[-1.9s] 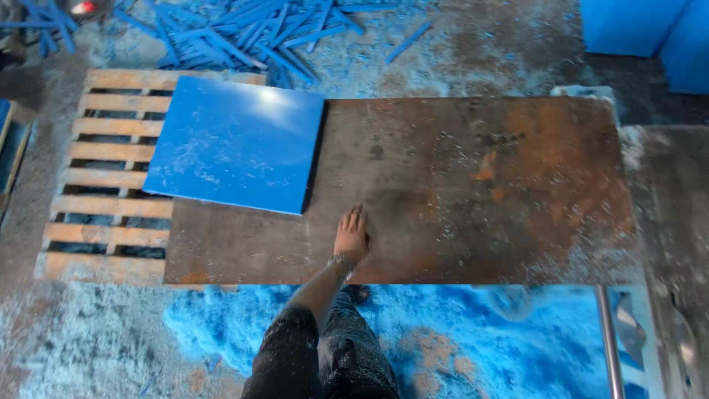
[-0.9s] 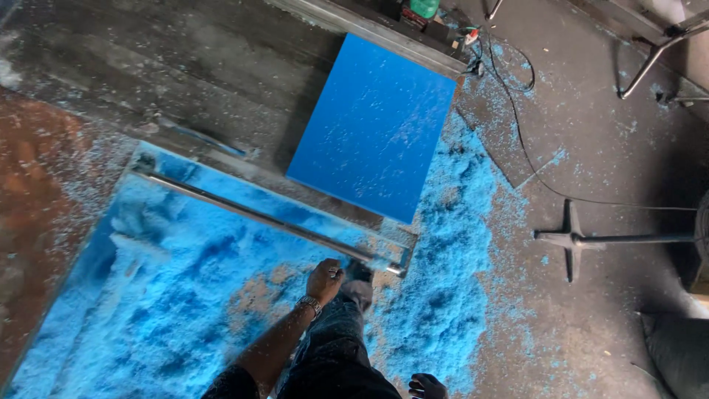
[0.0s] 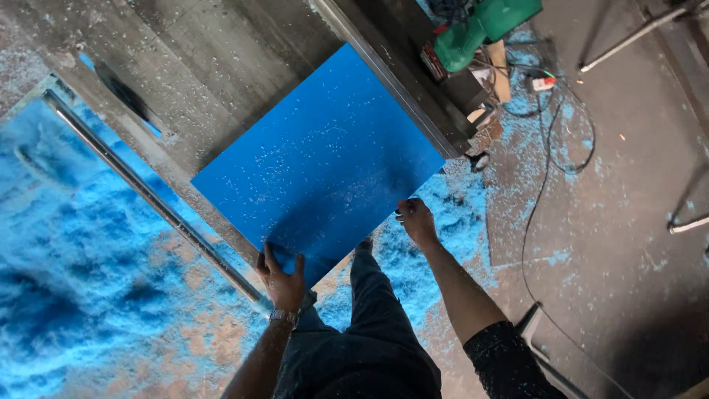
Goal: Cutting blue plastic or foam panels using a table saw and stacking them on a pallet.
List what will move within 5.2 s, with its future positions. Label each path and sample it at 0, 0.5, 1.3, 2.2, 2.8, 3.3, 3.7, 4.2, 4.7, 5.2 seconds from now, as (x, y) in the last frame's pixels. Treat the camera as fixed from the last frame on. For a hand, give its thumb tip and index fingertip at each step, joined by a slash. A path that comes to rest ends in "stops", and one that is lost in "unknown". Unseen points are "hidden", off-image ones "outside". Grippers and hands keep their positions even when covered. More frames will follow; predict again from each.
blue rectangular plastic panel: (318, 166) (317, 161) (298, 135) (289, 137) (292, 132) (287, 138) (291, 132) stops
left hand: (303, 254)/(266, 240) (290, 241)/(257, 238) (270, 218)/(236, 216) (358, 194)/(310, 160) (360, 196)/(313, 155) (360, 195)/(311, 155) (360, 196)/(311, 155) (356, 195)/(311, 152) stops
right hand: (398, 199)/(401, 199) (401, 185)/(398, 197) (382, 172)/(389, 178) (361, 193)/(344, 145) (360, 190)/(344, 142) (360, 190)/(343, 141) (361, 189)/(344, 141) (358, 186)/(343, 140) stops

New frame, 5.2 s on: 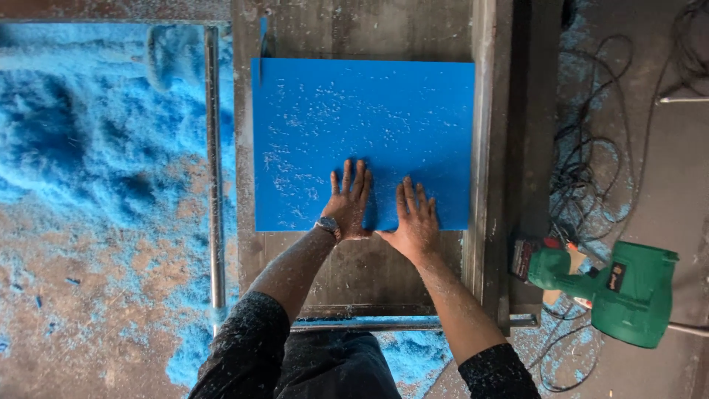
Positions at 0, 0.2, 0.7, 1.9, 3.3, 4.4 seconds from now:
blue rectangular plastic panel: (364, 145) (360, 146) (360, 146) (383, 107) outside outside
left hand: (372, 239)/(367, 173) (371, 239)/(366, 172) (370, 239)/(366, 172) (372, 213)/(369, 143) (402, 13)/outside (165, 334)/(172, 335)
right hand: (378, 231)/(401, 185) (378, 232)/(401, 185) (378, 233)/(401, 185) (381, 204)/(402, 157) (384, 225)/(400, 193) (334, 311)/(362, 294)

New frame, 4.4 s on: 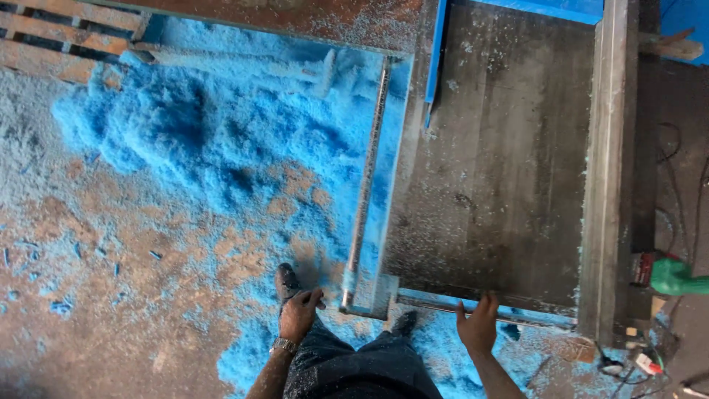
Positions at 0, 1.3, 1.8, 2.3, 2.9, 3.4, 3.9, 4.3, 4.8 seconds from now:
blue rectangular plastic panel: (548, 8) (548, 8) (548, 8) (548, 8) (548, 8) (520, 13) outside outside outside
thin blue offcut strip: (436, 47) (439, 34) (366, 14) outside hidden hidden hidden hidden hidden
left hand: (320, 291)/(316, 296) (204, 102)/(205, 110) outside outside outside outside outside outside outside
right hand: (459, 302)/(487, 291) outside outside outside outside outside outside (299, 80)/(308, 75) (294, 62)/(299, 75)

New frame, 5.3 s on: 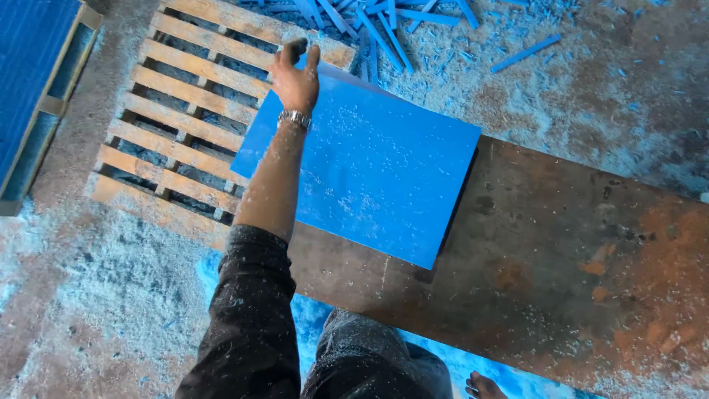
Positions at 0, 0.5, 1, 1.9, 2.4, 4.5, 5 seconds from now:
blue rectangular plastic panel: (371, 166) (363, 156) (363, 156) (363, 156) (364, 155) outside outside
small stack of blue panels: (248, 155) (248, 155) (248, 155) (248, 155) (289, 103) hidden hidden
left hand: (317, 48)/(303, 44) (257, 228)/(257, 231) (198, 243)/(198, 236) (212, 140)/(217, 146) (279, 107)/(273, 120) outside outside
right hand: (475, 368)/(474, 377) (424, 353)/(422, 355) (337, 326)/(334, 333) (316, 258)/(322, 266) (453, 215)/(450, 239) unknown

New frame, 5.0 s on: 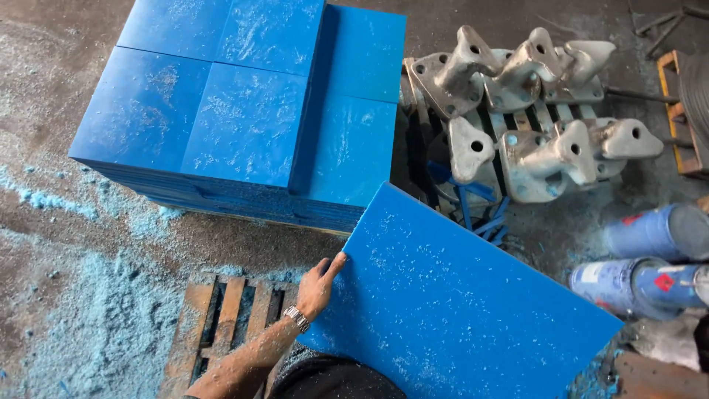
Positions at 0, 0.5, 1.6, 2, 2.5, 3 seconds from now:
blue rectangular plastic panel: (454, 305) (472, 163) (387, 68) (358, 60) (355, 65) (354, 58)
left hand: (339, 260)/(330, 271) (387, 147)/(380, 173) (357, 104)/(376, 118) (351, 100)/(359, 118) (353, 93)/(350, 113) (356, 92)/(347, 111)

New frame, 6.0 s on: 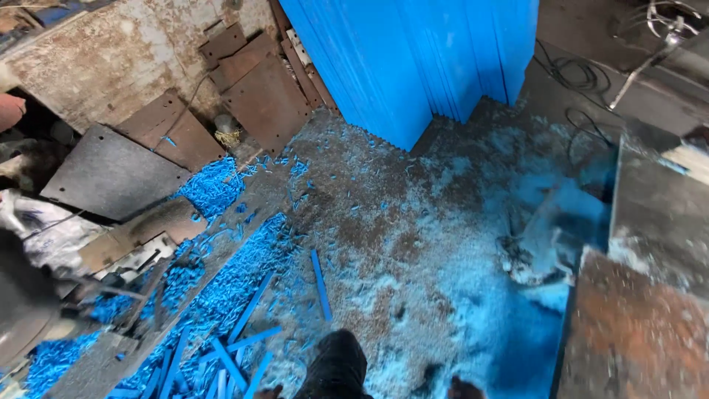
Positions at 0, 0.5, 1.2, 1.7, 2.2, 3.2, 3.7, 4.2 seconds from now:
long blue plastic panel: (393, 67) (393, 67) (393, 67) (384, 57) (379, 55) (455, 55) (414, 79) (393, 159)

